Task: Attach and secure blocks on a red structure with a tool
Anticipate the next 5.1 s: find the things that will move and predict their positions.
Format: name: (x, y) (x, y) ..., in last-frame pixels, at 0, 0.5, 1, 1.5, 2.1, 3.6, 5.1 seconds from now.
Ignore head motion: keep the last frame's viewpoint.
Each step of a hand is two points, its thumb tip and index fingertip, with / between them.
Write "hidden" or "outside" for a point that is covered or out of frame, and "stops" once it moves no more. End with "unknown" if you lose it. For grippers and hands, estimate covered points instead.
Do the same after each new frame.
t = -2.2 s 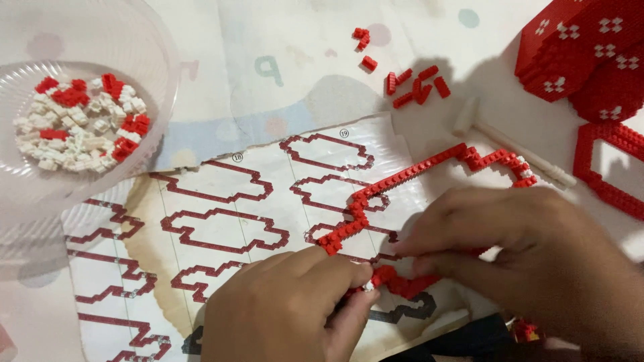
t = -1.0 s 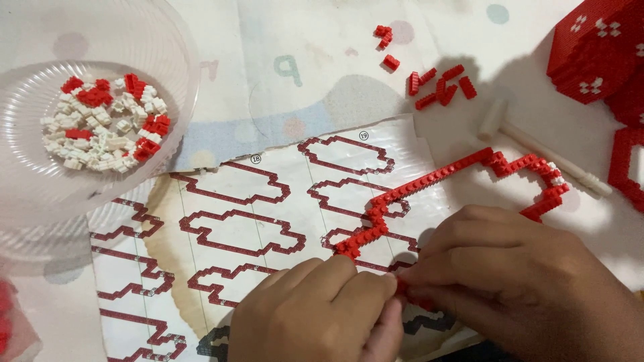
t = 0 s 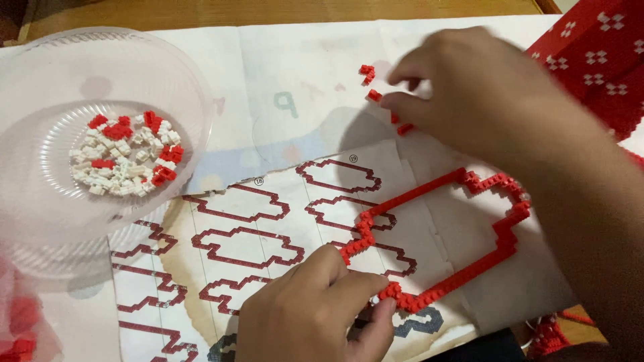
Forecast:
small red brick: (374, 96) (429, 226) (422, 238) (426, 239) (426, 244) (401, 286) (402, 288)
left hand: (380, 298)/(381, 292) (381, 299)/(375, 296) (384, 297)/(382, 291) (381, 295)/(379, 293) (379, 290)/(381, 292) (392, 302)/(384, 278) (386, 295)/(384, 279)
right hand: (391, 100)/(396, 89) (424, 232)/(426, 221) (434, 248)/(426, 237) (430, 250)/(424, 227) (431, 249)/(429, 238) (409, 287)/(402, 281) (411, 294)/(398, 288)

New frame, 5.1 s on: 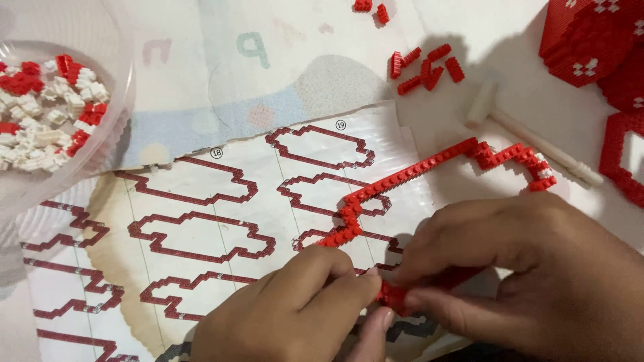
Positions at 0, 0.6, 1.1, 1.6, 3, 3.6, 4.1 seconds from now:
red brick outline frame: (428, 221) (442, 243) (451, 256) (435, 249) (427, 259) (429, 260) (427, 253)
small white plastic hammer: (528, 137) (528, 137) (610, 162) (482, 325) (559, 317) (554, 327) (579, 312)
left hand: (375, 301)/(372, 282) (389, 311)/(377, 298) (377, 324)/(365, 298) (369, 305)/(351, 294) (367, 309)/(351, 301) (373, 316)/(351, 301) (366, 301)/(353, 299)
right hand: (405, 302)/(390, 294) (548, 202)/(541, 185) outside outside/(569, 358) outside outside outside

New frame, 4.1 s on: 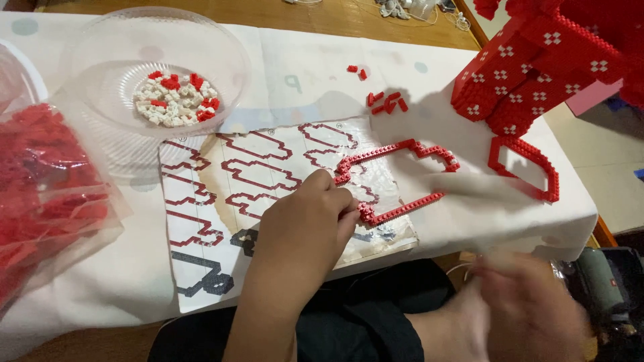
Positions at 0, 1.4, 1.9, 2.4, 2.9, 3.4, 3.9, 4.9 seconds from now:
red brick outline frame: (387, 183) (390, 181) (392, 179) (390, 186) (399, 180) (406, 170) (445, 94) (385, 93)
small white plastic hammer: (465, 216) hidden hidden (415, 235) (478, 125) (454, 129) stops
left hand: (356, 212)/(348, 217) (355, 210)/(350, 210) (357, 211)/(349, 212) (356, 212)/(347, 214) (360, 211)/(352, 207) (358, 208)/(352, 199) (404, 181)/(374, 137) (381, 186)/(340, 170)
right hand: (471, 282)/(458, 267) (484, 291)/(470, 273) (510, 284)/(519, 282) (444, 283)/(441, 277) (479, 152)/(492, 187) (498, 187)/(505, 199) (434, 155)/(424, 162) (393, 175)/(394, 131)

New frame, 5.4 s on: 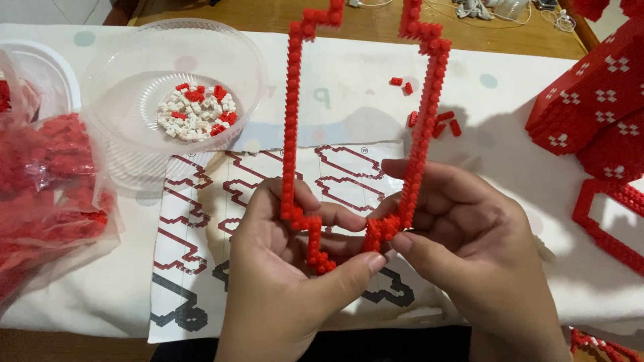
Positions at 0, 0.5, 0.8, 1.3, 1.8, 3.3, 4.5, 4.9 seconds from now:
red brick outline frame: (357, 126) (338, 134) (332, 135) (346, 148) (339, 140) (253, 233) (254, 246) (256, 246)
left hand: (377, 259)/(317, 211) (365, 246)/(308, 204) (370, 255)/(296, 214) (362, 278)/(293, 241) (379, 260)/(308, 227) (359, 254)/(372, 207) (360, 259)/(372, 223) (358, 256)/(371, 221)
right hand: (389, 241)/(393, 169) (376, 246)/(376, 173) (381, 258)/(386, 198) (384, 276)/(399, 215) (388, 259)/(395, 195) (391, 265)/(375, 223) (393, 263)/(369, 228) (392, 262)/(370, 229)

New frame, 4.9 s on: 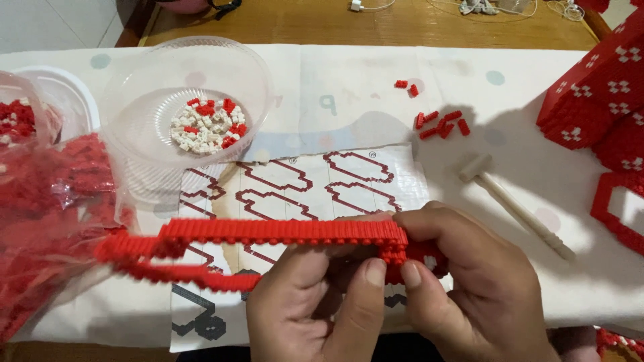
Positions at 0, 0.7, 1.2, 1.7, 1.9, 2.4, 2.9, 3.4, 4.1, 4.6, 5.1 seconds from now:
red brick outline frame: (272, 253) (269, 252) (250, 218) (306, 131) (376, 98) (354, 129) (342, 164) (357, 157) (349, 161) (371, 146) (427, 110)
left hand: (372, 260)/(383, 224) (391, 269)/(386, 216) (366, 267)/(325, 194) (380, 258)/(253, 212) (390, 262)/(330, 189) (402, 276)/(341, 184) (378, 283)/(329, 203) (394, 285)/(327, 243) (404, 289)/(324, 211) (386, 294)/(351, 219) (392, 267)/(365, 242)
right hand: (406, 265)/(383, 233) (407, 275)/(384, 232) (405, 251)/(379, 216) (414, 219)/(400, 193) (390, 252)/(382, 199) (423, 244)/(410, 195) (401, 277)/(388, 243) (412, 302)/(399, 239) (412, 301)/(398, 246) (423, 279)/(407, 243) (408, 249)/(404, 208)

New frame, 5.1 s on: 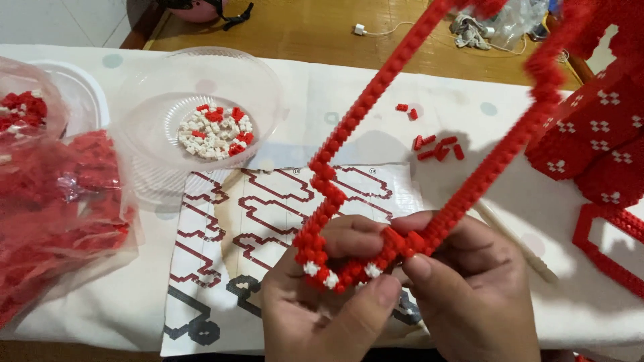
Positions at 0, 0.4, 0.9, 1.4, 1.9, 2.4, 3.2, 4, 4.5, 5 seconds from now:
red brick outline frame: (433, 136) (444, 140) (432, 173) (420, 152) (417, 128) (388, 173) (370, 185) (364, 172) (413, 171) (395, 152)
left hand: (395, 278)/(371, 253) (363, 266)/(301, 213) (352, 257)/(331, 214) (371, 264)/(316, 229) (391, 276)/(349, 229) (402, 298)/(351, 248) (392, 294)/(344, 221) (375, 287)/(291, 188) (422, 292)/(304, 214) (429, 286)/(366, 213)
right hand: (407, 263)/(404, 225) (381, 273)/(384, 235) (423, 245)/(403, 237) (405, 254)/(404, 205) (403, 269)/(404, 230) (418, 281)/(417, 258) (412, 294)/(402, 266) (399, 296)/(397, 240) (429, 297)/(420, 239) (429, 279)/(422, 230)

